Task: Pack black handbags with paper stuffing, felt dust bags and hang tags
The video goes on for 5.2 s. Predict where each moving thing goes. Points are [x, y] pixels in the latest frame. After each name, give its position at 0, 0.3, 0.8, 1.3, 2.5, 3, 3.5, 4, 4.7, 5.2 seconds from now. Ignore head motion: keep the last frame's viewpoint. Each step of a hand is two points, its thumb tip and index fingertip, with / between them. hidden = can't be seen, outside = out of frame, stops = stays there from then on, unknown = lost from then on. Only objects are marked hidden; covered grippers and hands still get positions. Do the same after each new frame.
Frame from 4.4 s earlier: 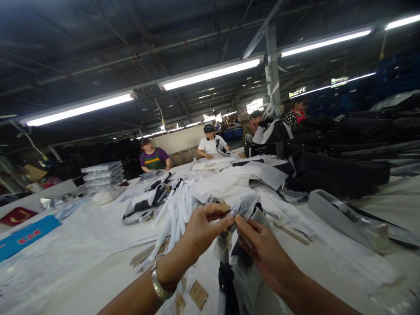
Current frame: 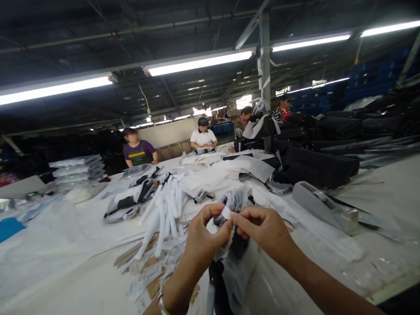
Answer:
black handbag wrapped in white tissue: [231, 262] [230, 260] [237, 254] [231, 266] [222, 253] stops
brown hang tag with string: [190, 289] [190, 289] [190, 289] [190, 289] [190, 289] [190, 289] [179, 295] [166, 302] [181, 236] [200, 242]
left hand: [229, 222]/[223, 209] [230, 223]/[224, 211] [229, 216]/[224, 209] [235, 225]/[227, 215] [205, 232]/[208, 231] [176, 243]/[173, 245] outside/[199, 299] [175, 267]/[176, 274] [181, 220]/[182, 218] [191, 221]/[193, 216]
right hand: [231, 216]/[235, 230] [230, 220]/[240, 232] [246, 217]/[242, 214] [237, 212]/[247, 191] unknown

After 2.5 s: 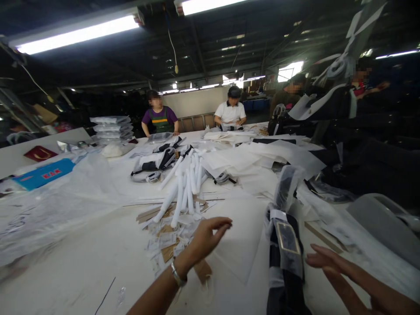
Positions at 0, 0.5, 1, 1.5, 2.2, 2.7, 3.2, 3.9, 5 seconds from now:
brown hang tag with string: [203, 270] [203, 270] [192, 274] [178, 278] [204, 227] [224, 239] [245, 244] [256, 261] [233, 239]
left hand: [229, 224]/[231, 223] [192, 222]/[190, 222] [216, 312]/[211, 285] [191, 254]/[191, 258] [211, 220]/[209, 212] [223, 221]/[222, 210] [238, 230]/[242, 226] [216, 221]/[215, 226] [253, 224]/[247, 226]

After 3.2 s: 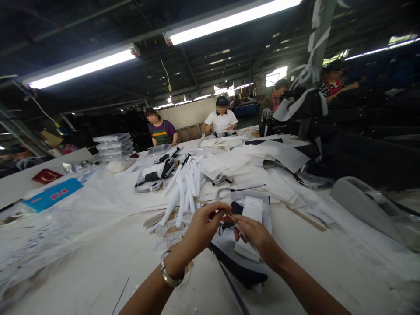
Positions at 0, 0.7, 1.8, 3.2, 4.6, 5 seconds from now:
black handbag wrapped in white tissue: [241, 241] [241, 241] [241, 241] [248, 245] [253, 242] [247, 245]
brown hang tag with string: [238, 227] [249, 242] [229, 223] [246, 234] [230, 240] [221, 229]
left hand: [227, 211]/[231, 209] [214, 214]/[214, 219] [235, 203]/[234, 208] [218, 223]/[220, 223] [215, 235]/[216, 223] [211, 235]/[210, 225]
right hand: [238, 220]/[225, 217] [235, 219]/[231, 222] [231, 227]/[227, 208] [242, 218]/[239, 225] [241, 246]/[225, 224] [220, 227]/[217, 223]

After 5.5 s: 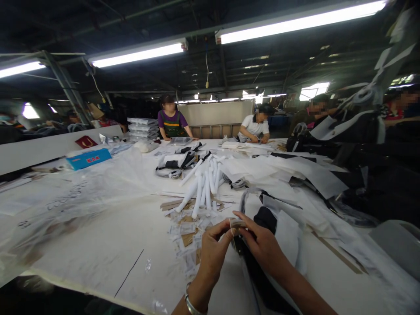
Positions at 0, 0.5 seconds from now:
left hand: [235, 229]/[235, 221] [232, 240]/[236, 236]
right hand: [241, 228]/[235, 213] [234, 242]/[223, 215]

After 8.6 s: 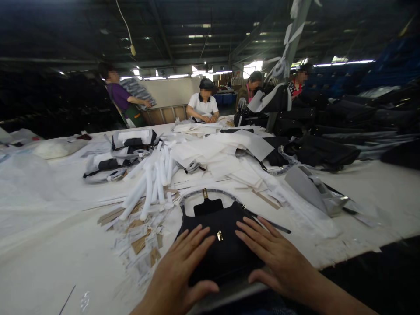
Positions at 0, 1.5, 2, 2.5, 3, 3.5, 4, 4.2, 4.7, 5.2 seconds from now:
white tissue sheet: [213, 157] [213, 157] [207, 161] [225, 219] [226, 215] [228, 214] [214, 242] [215, 241] [218, 245] [221, 240]
right hand: [253, 272]/[238, 234] [211, 184]/[213, 181] [211, 161]/[213, 160] [251, 213]/[245, 217] [230, 246]/[219, 218] [240, 235]/[229, 228] [230, 271]/[218, 254] [236, 280]/[214, 251] [240, 278]/[217, 255] [238, 262]/[219, 240]

